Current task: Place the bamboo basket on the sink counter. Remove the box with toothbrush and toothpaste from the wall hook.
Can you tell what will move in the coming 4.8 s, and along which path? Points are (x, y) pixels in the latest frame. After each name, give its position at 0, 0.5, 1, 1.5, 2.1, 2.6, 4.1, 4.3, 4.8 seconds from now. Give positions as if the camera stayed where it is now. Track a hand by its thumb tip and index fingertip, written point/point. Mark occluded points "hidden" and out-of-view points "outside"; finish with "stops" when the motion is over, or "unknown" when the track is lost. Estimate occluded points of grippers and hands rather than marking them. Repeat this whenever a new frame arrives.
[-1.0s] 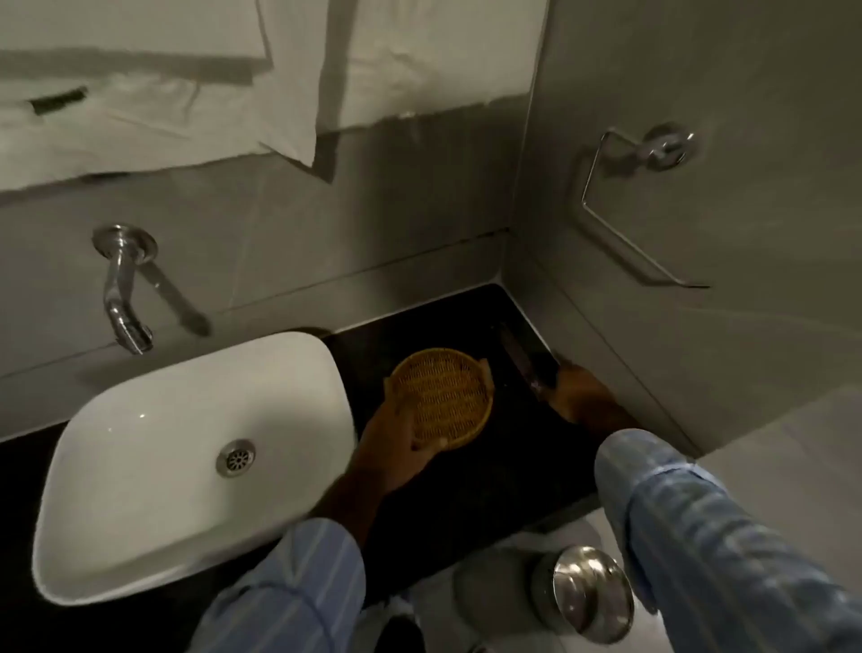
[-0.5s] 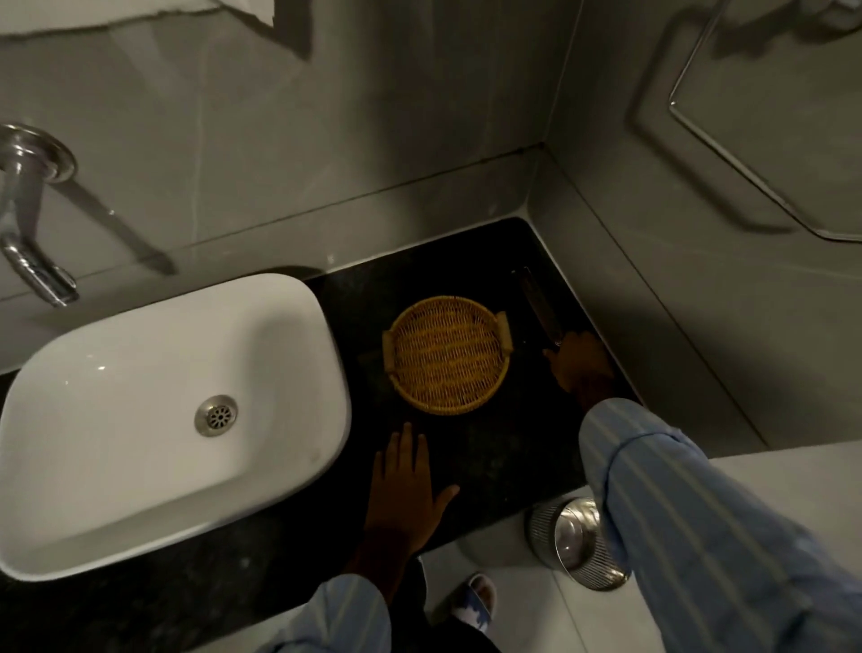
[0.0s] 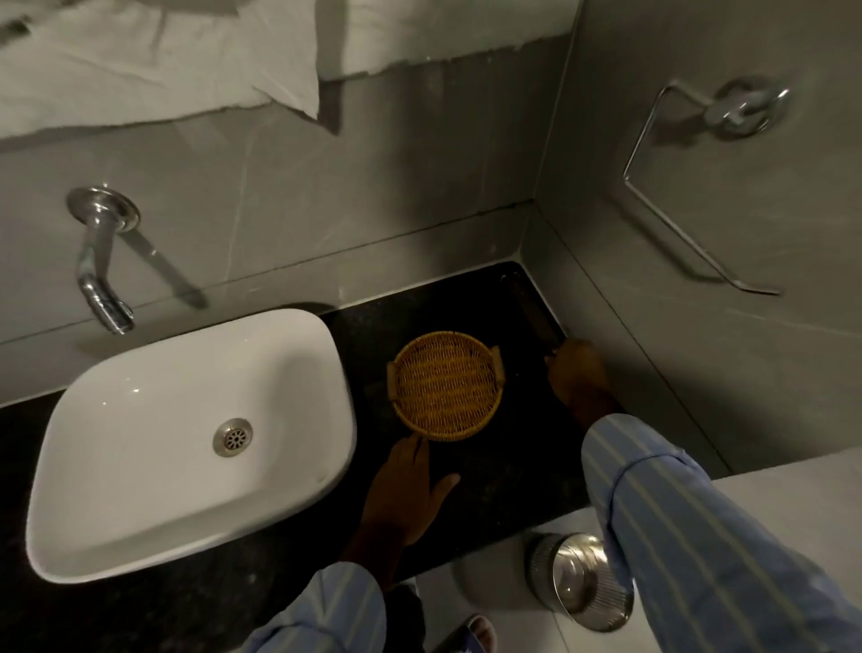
slim dark brown box: (539, 320) (491, 260) (508, 194) (519, 179) (527, 147) (548, 116) (538, 56) outside (590, 174)
white toothbrush: hidden hidden hidden hidden hidden hidden hidden (530, 171) (531, 251)
small red and blue toothpaste tube: hidden hidden hidden hidden hidden hidden (524, 214) (511, 224) (531, 302)
left hand: (455, 471)/(424, 435) (429, 239)/(414, 237) (443, 142)/(455, 137) (459, 120)/(484, 122) (499, 78)/(489, 87) (459, 123)/(454, 110) (529, 177)/(524, 192) (515, 207)/(513, 211) (526, 290)/(524, 303)
right hand: (552, 357)/(566, 357) (537, 316)/(551, 300) (588, 262)/(595, 233) (616, 228)/(613, 206) (613, 152)/(583, 196) (608, 81)/(589, 85) (557, 75)/(563, 72) outside (663, 206)/(644, 226)

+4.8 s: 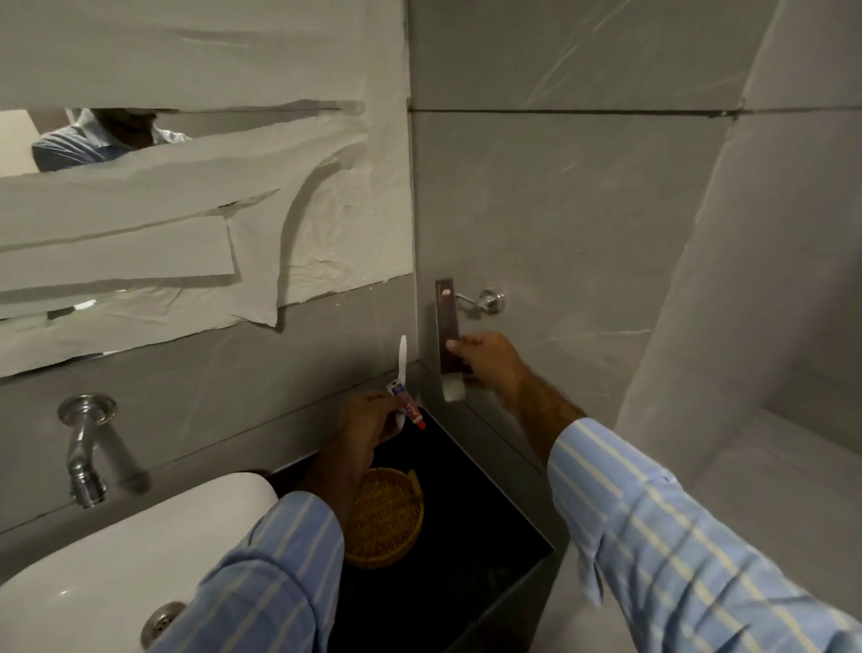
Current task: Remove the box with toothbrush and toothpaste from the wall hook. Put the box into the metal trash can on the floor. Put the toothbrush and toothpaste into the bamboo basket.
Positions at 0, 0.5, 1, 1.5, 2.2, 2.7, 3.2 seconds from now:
slim dark brown box: (448, 337) (511, 539) outside outside outside outside hidden
white toothbrush: (401, 377) (482, 519) (556, 622) (564, 618) (542, 544) (457, 475) (378, 474)
small red and blue toothpaste tube: (408, 405) (482, 546) outside (554, 646) (522, 518) (417, 447) (356, 469)
left hand: (405, 400)/(404, 406) (483, 544)/(483, 549) (552, 648)/(544, 651) (560, 640)/(551, 640) (522, 523)/(525, 513) (416, 442)/(411, 439) (356, 470)/(347, 460)
right hand: (451, 345)/(451, 355) (525, 561)/(522, 558) outside outside (541, 537)/(537, 540) (458, 472)/(455, 472) (379, 468)/(378, 474)

